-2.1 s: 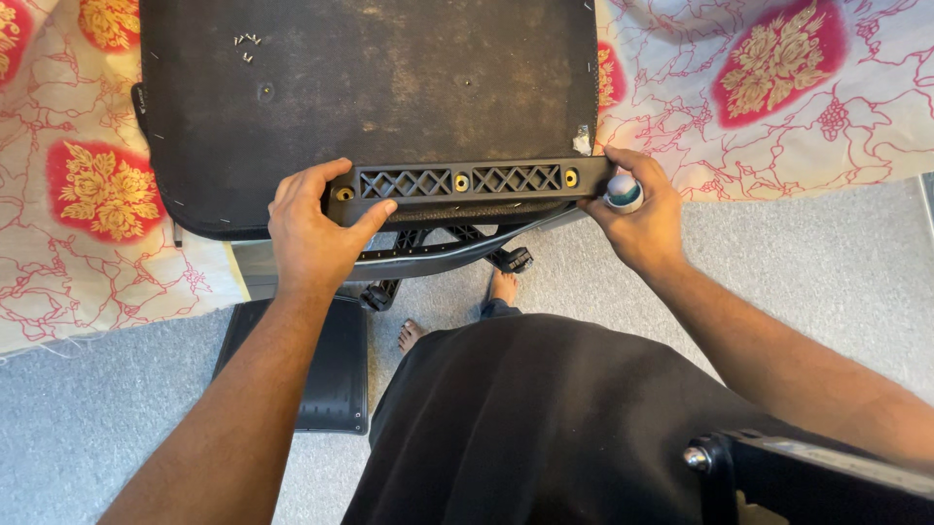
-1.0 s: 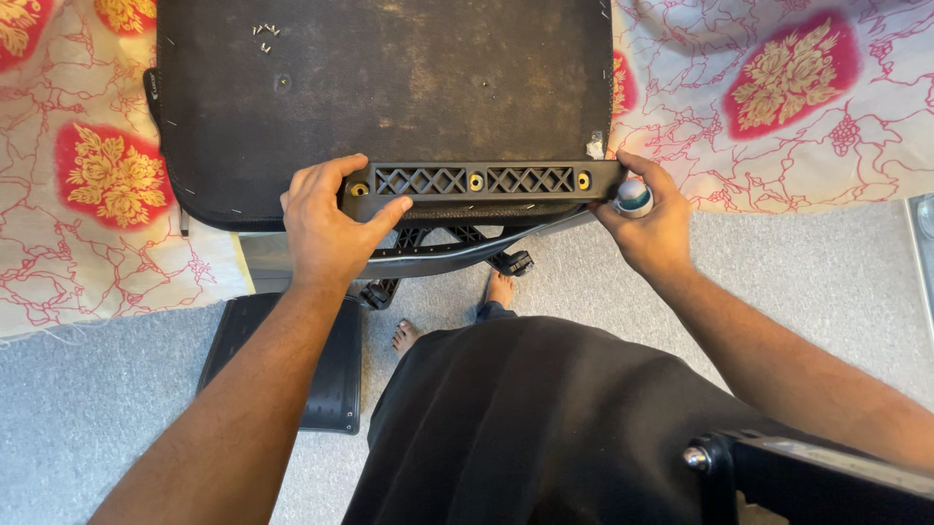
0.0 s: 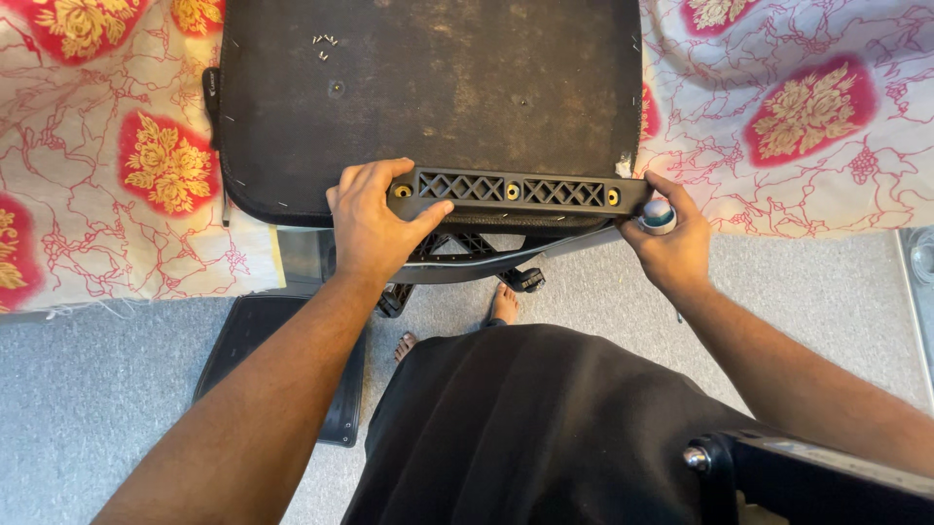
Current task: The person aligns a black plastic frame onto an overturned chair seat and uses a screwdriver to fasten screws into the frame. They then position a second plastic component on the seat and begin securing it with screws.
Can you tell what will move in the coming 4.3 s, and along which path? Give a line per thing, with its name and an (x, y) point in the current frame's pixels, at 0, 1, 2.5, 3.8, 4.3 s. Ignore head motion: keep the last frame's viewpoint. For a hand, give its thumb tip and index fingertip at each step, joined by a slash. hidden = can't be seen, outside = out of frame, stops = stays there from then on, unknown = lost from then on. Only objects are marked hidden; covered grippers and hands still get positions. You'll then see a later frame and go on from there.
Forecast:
black plastic armrest frame: (512, 200) (596, 184) stops
teal and white screwdriver: (657, 219) (538, 268) (325, 332) (258, 343) (269, 336)
left hand: (450, 210)/(410, 167) (310, 253)/(312, 256) (269, 315)/(272, 308) (191, 221)/(179, 199) (163, 219)/(177, 200)
right hand: (619, 222)/(647, 179) (499, 270)/(513, 235) (298, 369)/(279, 315) (227, 376)/(222, 321) (239, 368)/(234, 315)

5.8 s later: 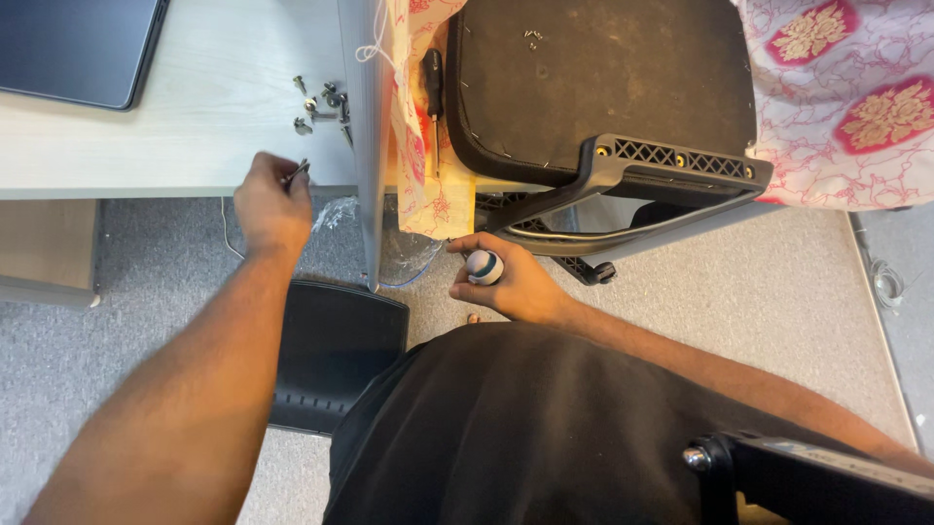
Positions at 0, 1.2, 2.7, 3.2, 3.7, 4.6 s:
black plastic armrest frame: (679, 169) (679, 169) (634, 201) (626, 199) stops
teal and white screwdriver: (483, 268) (727, 234) (781, 202) stops
metal screw with washer: (298, 171) (685, 208) (760, 193) stops
left hand: (300, 178)/(290, 173) (670, 206)/(658, 205) (716, 206)/(694, 173) (710, 203)/(687, 167) stops
right hand: (454, 293)/(449, 255) (689, 226)/(693, 218) (755, 202)/(756, 194) (753, 194)/(760, 186) (753, 197)/(758, 184) (759, 196)/(766, 178)

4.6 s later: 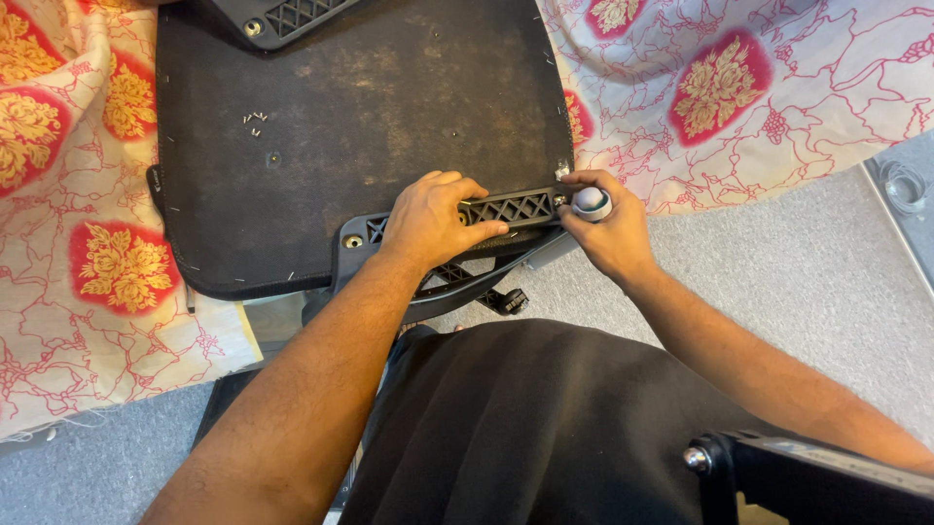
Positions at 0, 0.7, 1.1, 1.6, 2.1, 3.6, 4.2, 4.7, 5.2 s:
teal and white screwdriver: (591, 206) (589, 203) (590, 200) (619, 224) (661, 141) (622, 146) (616, 147) (607, 134) (617, 132)
left hand: (505, 232)/(478, 197) (506, 233)/(479, 198) (505, 232)/(477, 198) (503, 232)/(476, 197) (503, 234)/(476, 200) (503, 233)/(476, 199) (501, 233)/(474, 196) (515, 222)/(497, 186) (554, 211)/(549, 197)
right hand: (560, 208)/(564, 184) (559, 209)/(574, 211) (557, 207)/(572, 209) (600, 201)/(611, 154) (666, 134)/(722, 69) (619, 151)/(686, 76) (605, 168)/(658, 86) (596, 133)/(645, 56) (594, 131)/(670, 56)

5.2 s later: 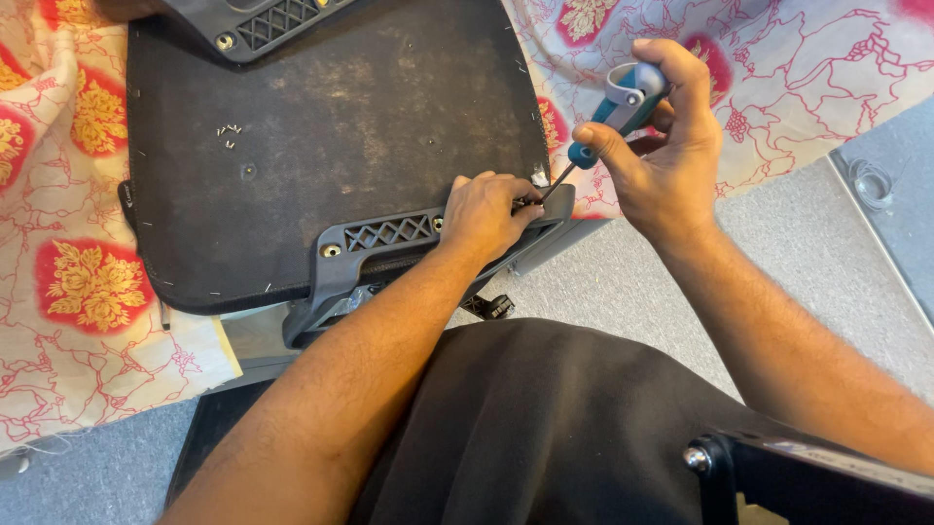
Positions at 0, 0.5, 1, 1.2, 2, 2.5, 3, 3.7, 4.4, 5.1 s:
right hand: (574, 134)/(643, 60) (578, 140)/(630, 57) (585, 135)/(621, 68) (591, 144)/(627, 72) (596, 137)/(624, 62) (591, 134)/(621, 60) (607, 150)/(616, 70) (591, 129)/(602, 68) (576, 143)/(610, 61) (583, 142)/(602, 45)

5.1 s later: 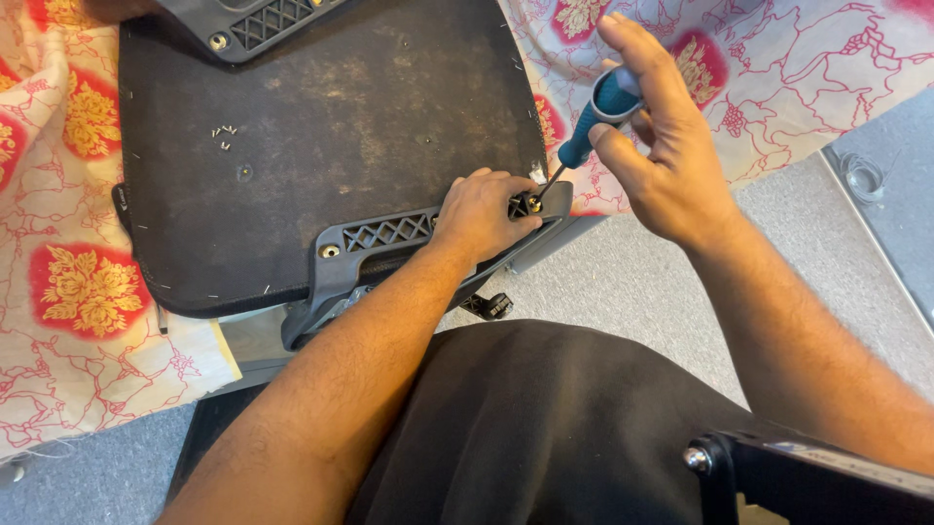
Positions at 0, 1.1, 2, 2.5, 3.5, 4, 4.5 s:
right hand: (584, 137)/(604, 34) (582, 130)/(611, 46) (582, 129)/(612, 57) (585, 149)/(592, 76) (592, 133)/(617, 60) (588, 136)/(621, 56) (576, 135)/(621, 69)

